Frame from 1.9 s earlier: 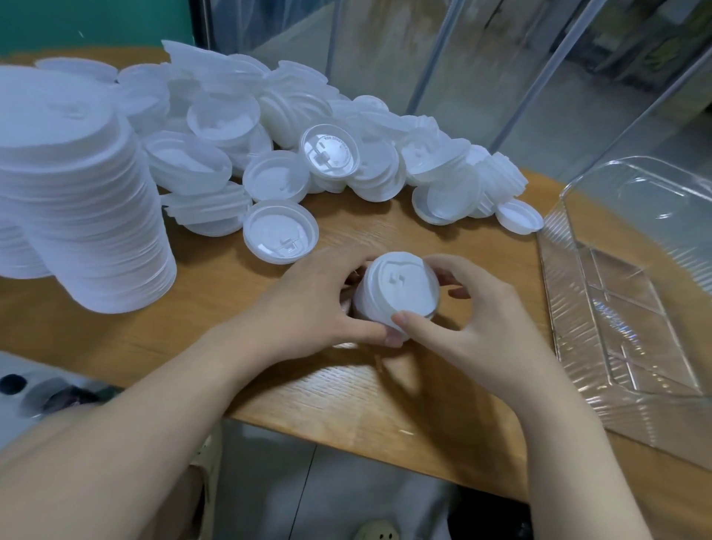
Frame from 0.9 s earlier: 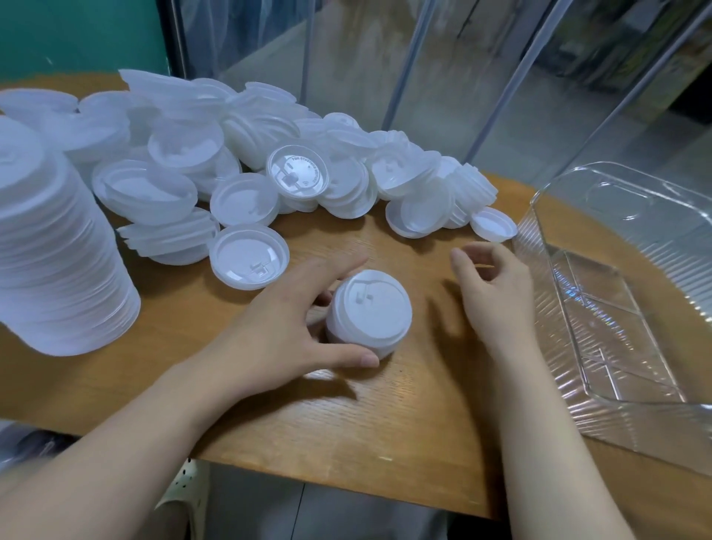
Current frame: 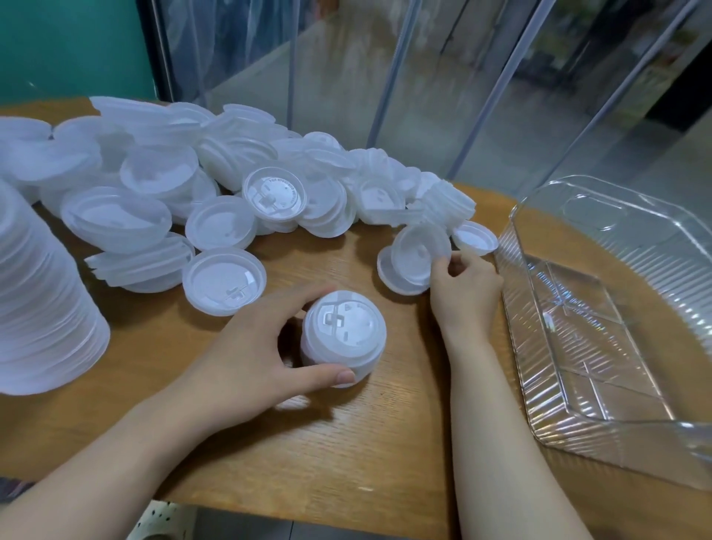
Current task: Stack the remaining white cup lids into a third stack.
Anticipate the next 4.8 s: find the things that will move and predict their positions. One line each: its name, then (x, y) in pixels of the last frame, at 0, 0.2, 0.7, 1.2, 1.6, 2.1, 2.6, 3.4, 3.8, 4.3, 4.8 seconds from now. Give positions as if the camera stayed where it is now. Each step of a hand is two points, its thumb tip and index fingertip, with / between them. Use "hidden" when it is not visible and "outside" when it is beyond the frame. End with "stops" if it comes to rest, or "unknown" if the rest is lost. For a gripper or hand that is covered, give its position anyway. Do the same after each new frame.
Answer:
white cup lid: (421, 252) (434, 264) (449, 333) (443, 338) (441, 341) (442, 326) (439, 331) (384, 328) (367, 330) (358, 327) (358, 326)
left hand: (356, 388)/(351, 299) (355, 392)/(349, 300) (359, 387)/(345, 314) (367, 408)/(363, 301) (365, 397)/(360, 302) (367, 396)/(359, 302) (366, 393)/(362, 308) (368, 398)/(367, 308) (358, 393)/(366, 305) (365, 399)/(367, 313) (361, 396)/(360, 312)
right hand: (447, 257)/(435, 267) (467, 270)/(451, 283) (476, 329)/(477, 328) (474, 323)/(452, 326) (414, 354)/(421, 354) (433, 331)/(440, 333) (461, 318)/(461, 303) (366, 366)/(389, 303) (350, 369)/(371, 301) (348, 352)/(362, 304) (426, 358)/(423, 318)

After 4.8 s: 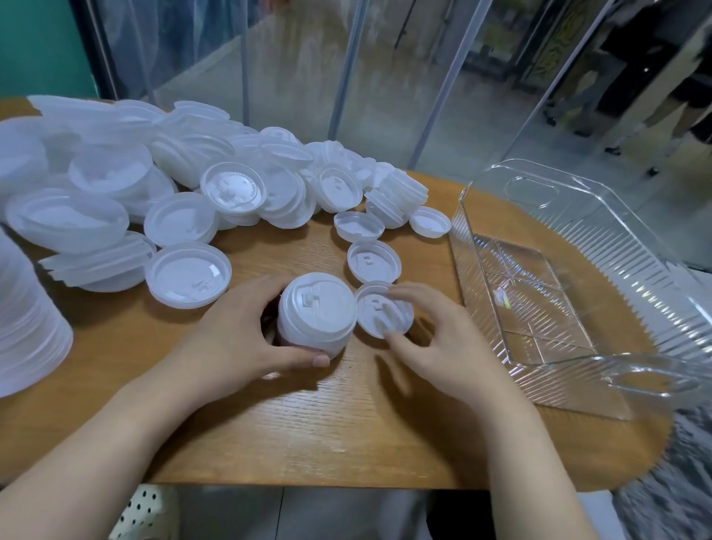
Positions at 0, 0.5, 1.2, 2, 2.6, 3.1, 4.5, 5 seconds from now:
white cup lid: (384, 311) (401, 292) (397, 298) (325, 301) stops
white cup lid: (374, 263) (374, 263) (374, 263) (374, 263) (372, 262) (388, 257) (376, 269) (384, 261)
right hand: (388, 331)/(384, 296) (402, 297)/(409, 271) (386, 311)/(405, 275) (311, 328)/(333, 273) (383, 298)/(375, 270) (392, 268)/(387, 269) (370, 277)/(393, 248) (374, 271)/(407, 241)

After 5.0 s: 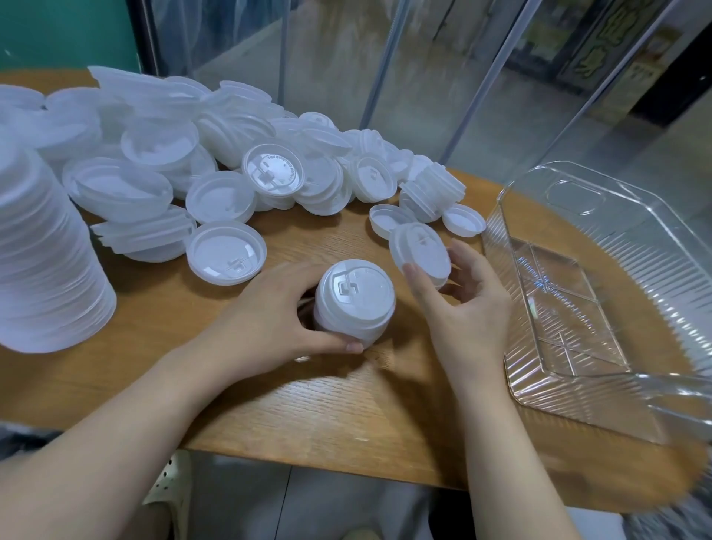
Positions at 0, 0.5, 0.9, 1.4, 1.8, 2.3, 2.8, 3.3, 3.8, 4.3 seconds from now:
white cup lid: (421, 255) (368, 280) (361, 287) (361, 288) (361, 288) (361, 288) (361, 288) (361, 288) hidden hidden
white cup lid: (390, 220) (390, 220) (390, 220) (390, 220) (392, 221) (387, 238) (416, 271) (436, 231) (372, 282) (366, 282)
left hand: (365, 350)/(358, 280) (365, 350)/(359, 295) (362, 349)/(361, 292) (364, 353)/(357, 289) (362, 355)/(361, 280) (365, 353)/(361, 290) (366, 355)/(363, 295) (368, 355)/(365, 297) stops
right hand: (410, 264)/(445, 237) (361, 303)/(384, 259) (345, 320)/(370, 262) (375, 265)/(386, 242) (381, 242)/(382, 222) (406, 223)/(410, 218) (430, 257)/(447, 254) (423, 250)/(455, 224) (361, 317)/(386, 256) (353, 319)/(376, 260)

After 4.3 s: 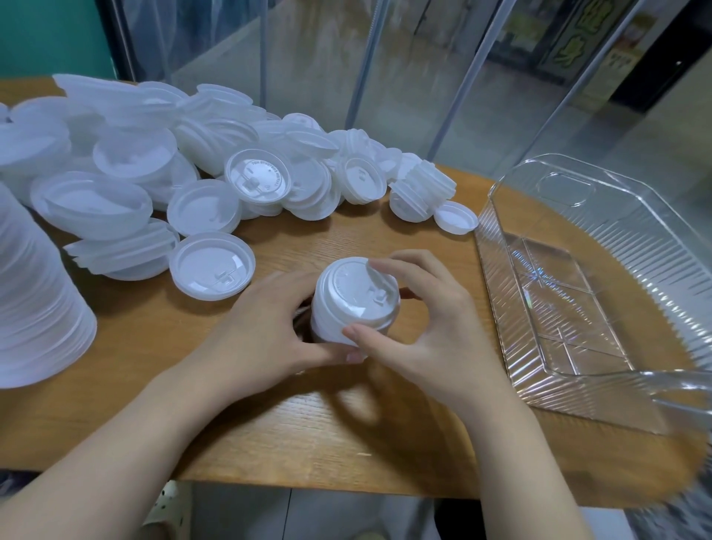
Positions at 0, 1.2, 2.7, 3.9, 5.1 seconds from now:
short stack of white cup lids: (353, 307) (350, 308) (377, 257) (376, 263) (377, 263)
white cup lid: hidden hidden (390, 234) (388, 249) (388, 249)
white cup lid: hidden hidden hidden (419, 184) (434, 246)
left hand: (371, 365)/(360, 310) (367, 361)/(361, 296) (387, 296)/(371, 230) (388, 302)/(367, 240) (388, 301)/(369, 243)
right hand: (349, 329)/(369, 267) (352, 294)/(370, 234) (383, 258)/(393, 196) (427, 194)/(425, 180) (451, 243)/(450, 230)

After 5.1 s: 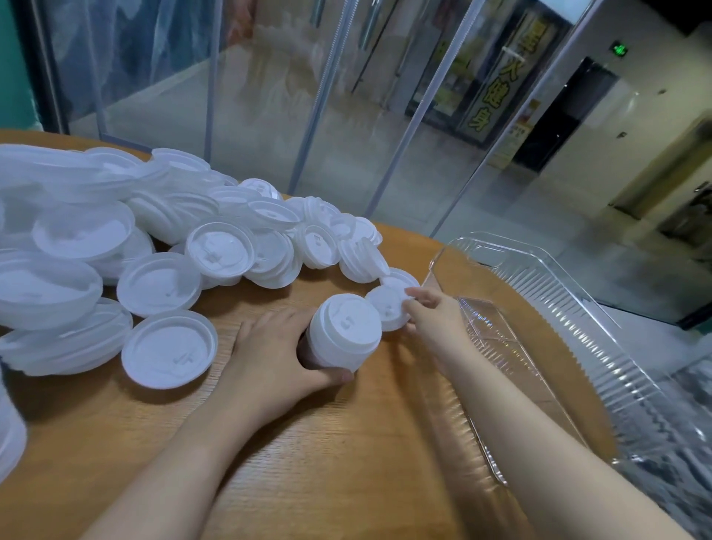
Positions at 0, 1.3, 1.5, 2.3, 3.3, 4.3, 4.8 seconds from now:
white cup lid: (388, 306) (357, 319) (353, 321) stops
white cup lid: hidden hidden hidden hidden (401, 309) (388, 310) (395, 293)
right hand: (405, 306)/(403, 293) (349, 347)/(354, 300) (345, 348)/(345, 303) (361, 293)/(357, 287) (416, 293)/(411, 298) (399, 306)/(404, 295) (380, 309)/(396, 290)

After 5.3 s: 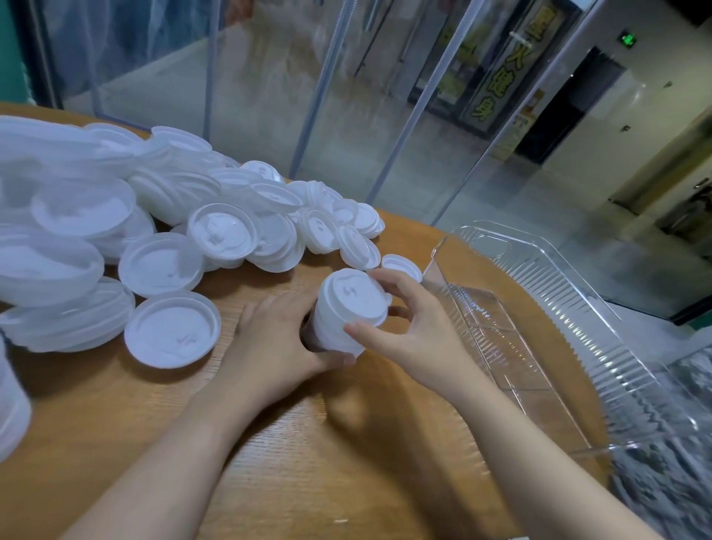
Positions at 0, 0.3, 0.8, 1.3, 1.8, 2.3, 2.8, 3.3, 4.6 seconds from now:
white cup lid: (356, 296) (355, 300) (354, 302) (338, 304) (338, 304) (338, 304) hidden hidden hidden
white cup lid: hidden hidden hidden (366, 292) (389, 298) (384, 305) (359, 288) (344, 302) (349, 301)
white cup lid: hidden hidden hidden hidden (360, 247) (360, 247) (360, 247) (360, 247) (393, 224)
right hand: (350, 327)/(365, 277) (346, 331)/(361, 278) (346, 337)/(362, 283) (362, 317)/(365, 287) (394, 301)/(403, 283) (368, 309)/(395, 294) (349, 310)/(369, 265) (331, 328)/(351, 279) (392, 240)/(398, 225)

